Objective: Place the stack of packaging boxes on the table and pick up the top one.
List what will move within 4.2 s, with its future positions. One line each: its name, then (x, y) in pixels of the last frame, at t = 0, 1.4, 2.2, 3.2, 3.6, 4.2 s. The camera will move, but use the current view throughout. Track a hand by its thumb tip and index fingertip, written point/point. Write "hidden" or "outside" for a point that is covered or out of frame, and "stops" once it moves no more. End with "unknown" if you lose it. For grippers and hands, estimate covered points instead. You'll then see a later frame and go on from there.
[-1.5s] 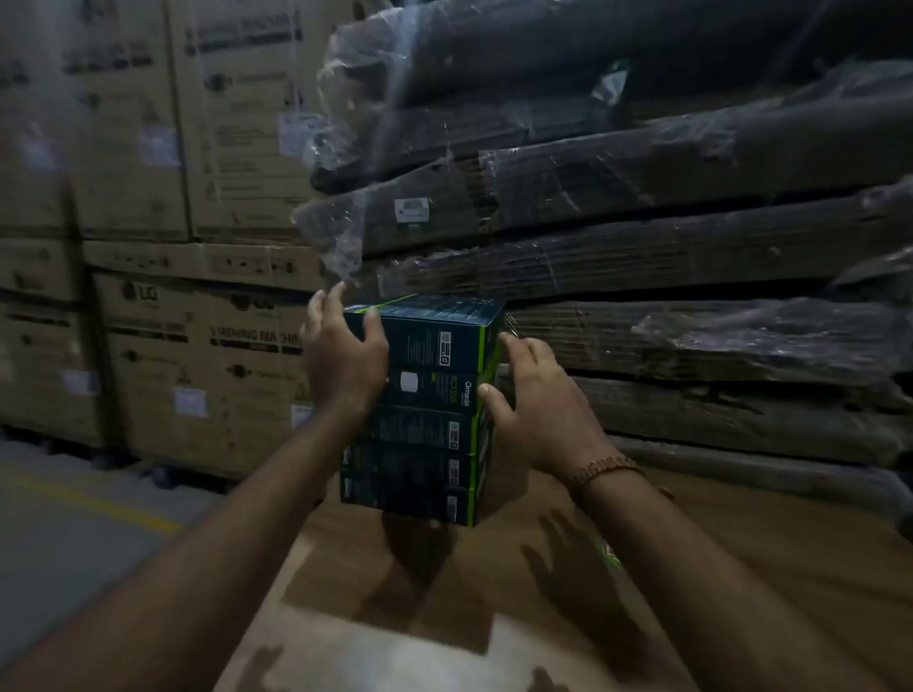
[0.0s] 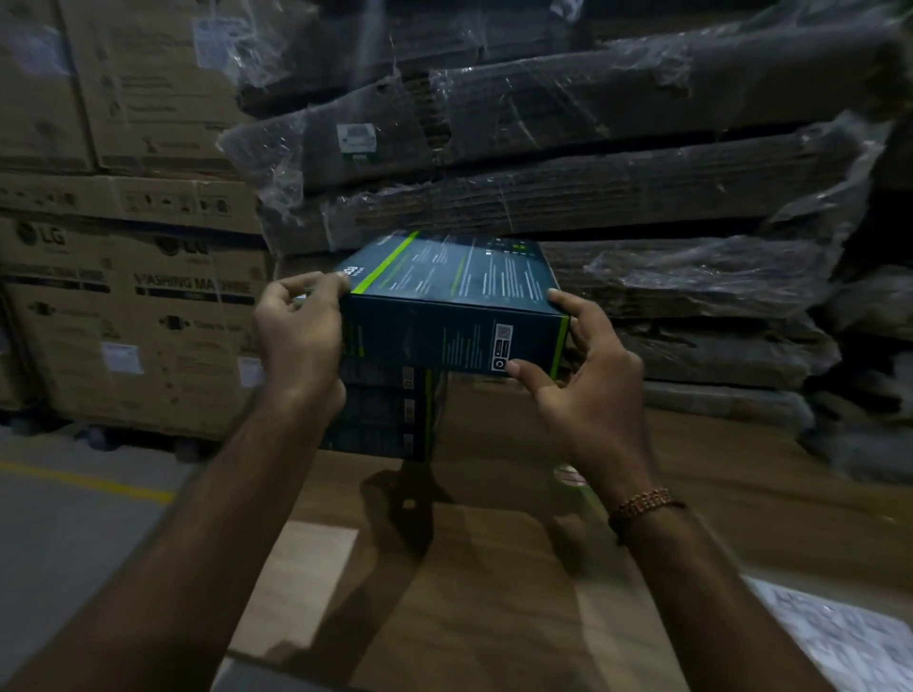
teal Omada switch box: (449, 300) (588, 584) (580, 597) outside outside outside
left hand: (338, 269)/(322, 274) (484, 585)/(462, 561) (490, 603)/(469, 581) outside/(465, 673) outside/(474, 662) outside
right hand: (507, 366)/(553, 288) outside/(726, 689) outside/(685, 643) outside outside outside

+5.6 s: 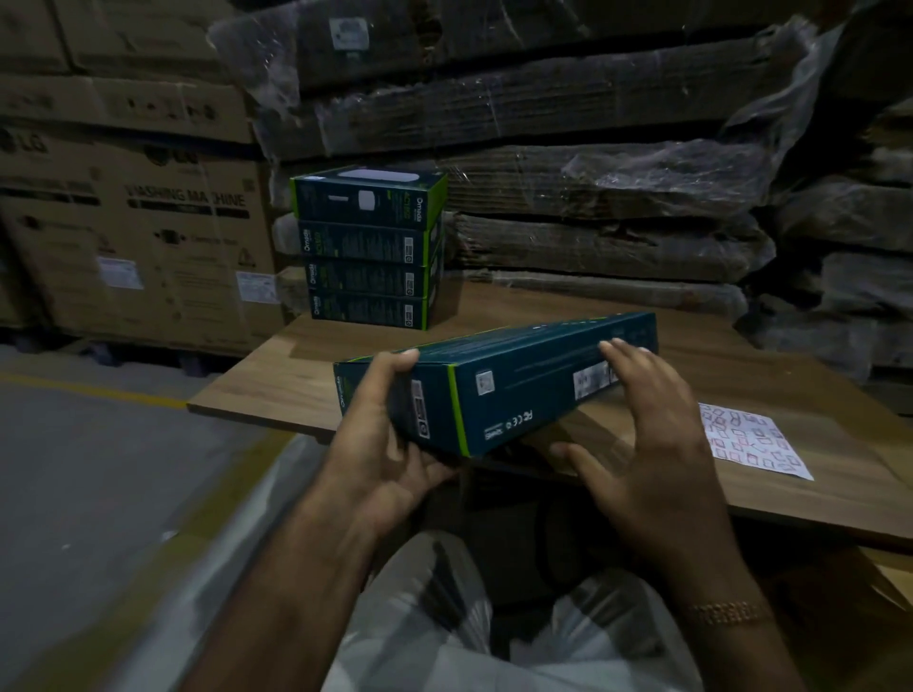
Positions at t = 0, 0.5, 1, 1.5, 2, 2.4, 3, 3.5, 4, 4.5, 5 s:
teal Omada switch box: (499, 380) (527, 386) (477, 388) (448, 386) (552, 409) (559, 400) (534, 396) (523, 393) (522, 393) (503, 393) (512, 391)
left hand: (424, 357)/(457, 372) (396, 338)/(425, 366) (361, 352)/(372, 374) (477, 331)/(443, 367) (472, 351)/(514, 376) (516, 369)/(457, 338) (452, 365)/(444, 355) (482, 381)/(446, 370) (475, 379)/(442, 367) (457, 386)/(404, 405) (470, 398)/(436, 405)
right hand: (562, 448)/(611, 347) (549, 428)/(570, 334) (584, 448)/(614, 371) (531, 449)/(582, 355) (630, 473)/(651, 368) (596, 460)/(622, 354) (582, 454)/(639, 390) (601, 404)/(625, 404) (591, 408)/(617, 395) (537, 438)/(551, 424) (555, 451)/(573, 428)

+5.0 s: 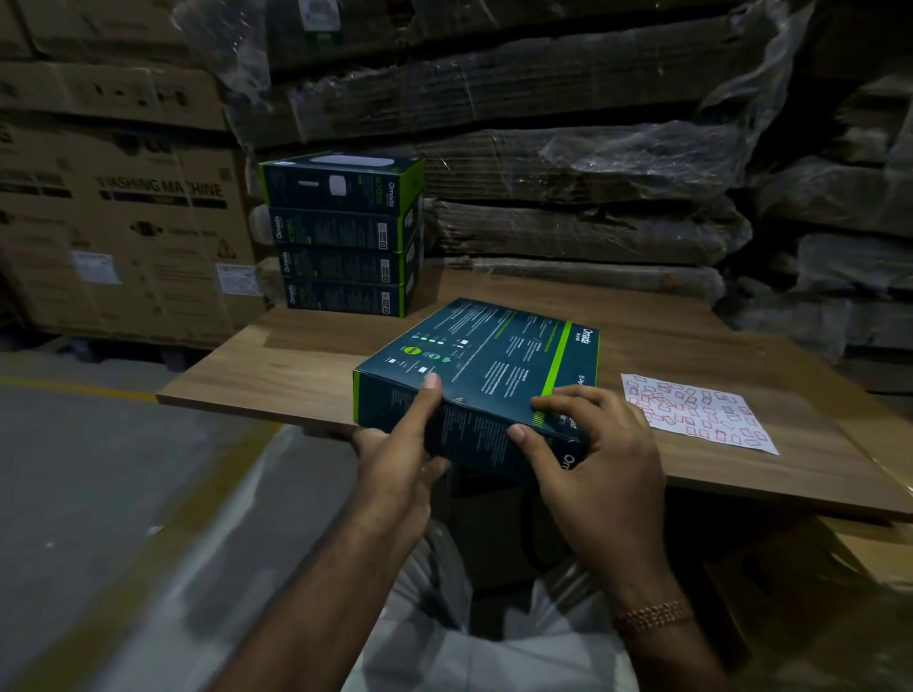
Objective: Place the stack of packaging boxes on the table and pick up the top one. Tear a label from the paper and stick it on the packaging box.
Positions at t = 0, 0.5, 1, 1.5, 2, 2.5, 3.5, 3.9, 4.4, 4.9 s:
teal Omada switch box: (482, 374) (499, 368) (511, 366) (507, 355) (497, 348) (484, 342) stops
left hand: (437, 380)/(406, 389) (441, 404)/(445, 426) (450, 420)/(412, 418) (462, 417)/(434, 362) (437, 408)/(418, 348) (421, 395)/(406, 333) (660, 430)/(678, 343) (651, 423)/(672, 375) (654, 422)/(666, 370) (654, 422)/(666, 369)
right hand: (519, 429)/(537, 407) (553, 425)/(564, 393) (564, 443)/(584, 387) (546, 439)/(569, 375) (551, 432)/(579, 368) (545, 428)/(565, 396) (730, 451)/(723, 425) (723, 442)/(704, 418) (713, 445)/(694, 425) (709, 443)/(695, 429)

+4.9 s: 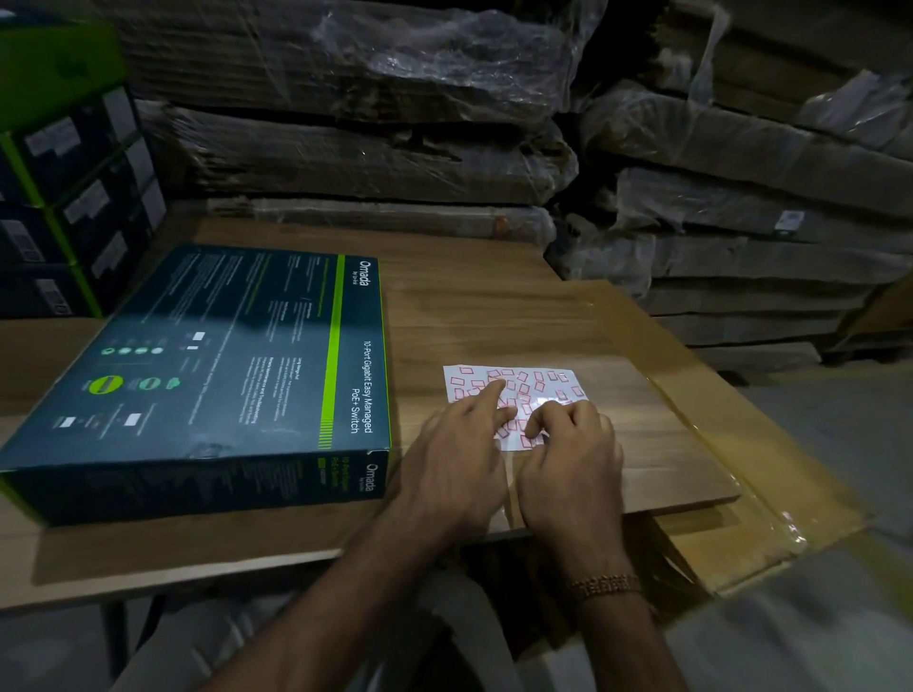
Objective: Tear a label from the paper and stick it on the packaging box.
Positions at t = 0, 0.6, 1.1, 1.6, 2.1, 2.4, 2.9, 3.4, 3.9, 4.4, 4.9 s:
small red-bordered label: hidden hidden hidden hidden hidden hidden hidden hidden (537, 439) (544, 433) (550, 421)
left hand: (484, 439)/(495, 364) (486, 443)/(496, 370) (490, 445)/(496, 375) (491, 448)/(514, 402) (490, 452)/(517, 412) (495, 446)/(524, 408) (500, 440)/(521, 403) stops
right hand: (546, 452)/(530, 438) (545, 456)/(532, 436) (535, 440)/(527, 437) (536, 423)/(534, 416) (538, 432)/(533, 432) (538, 442)/(541, 412) (539, 437)/(533, 432) (543, 435)/(537, 434) (549, 435)/(541, 436) (555, 432)/(546, 433) (570, 423)/(559, 416)

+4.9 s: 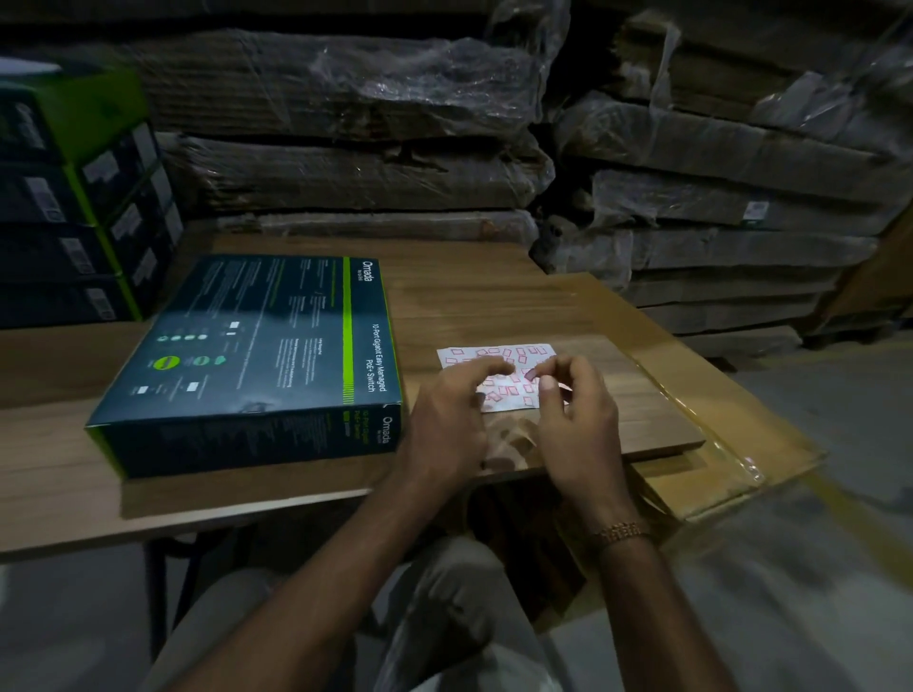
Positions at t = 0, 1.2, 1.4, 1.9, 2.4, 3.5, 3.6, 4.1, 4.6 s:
small red-bordered label: (534, 380) (245, 418) stops
left hand: (491, 397)/(508, 364) (213, 430)/(186, 374) (216, 431)/(186, 376) (218, 431)/(187, 377) (224, 424)/(188, 380) (235, 423)/(187, 382) stops
right hand: (551, 380)/(540, 374) (253, 409)/(258, 412) (249, 406)/(258, 405) (250, 406)/(261, 401) (255, 408)/(263, 405) (256, 415)/(265, 385) (260, 416)/(266, 387) (258, 416)/(273, 401) (257, 420)/(274, 400)

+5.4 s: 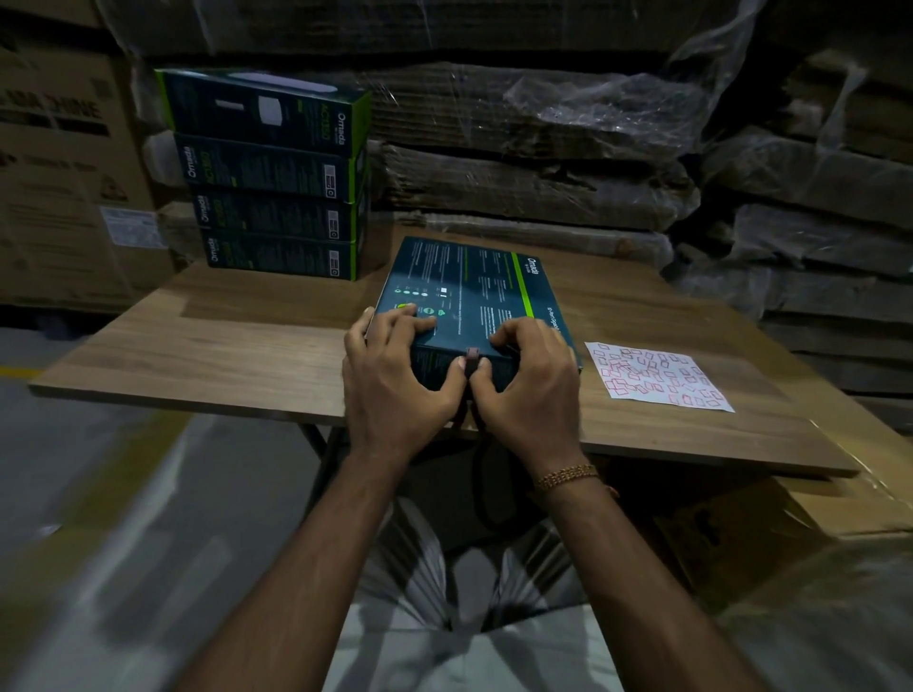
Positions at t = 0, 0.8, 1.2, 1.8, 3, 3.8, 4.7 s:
left hand: (460, 358)/(428, 323) (453, 356)/(427, 325) (445, 347)/(429, 324) (442, 345)/(428, 324) (449, 360)/(428, 327) (443, 359)/(427, 326) (462, 358)/(426, 326)
right hand: (484, 362)/(498, 344) (492, 370)/(496, 348) (493, 386)/(481, 355) (480, 387)/(482, 350) (480, 358)/(489, 340) stops

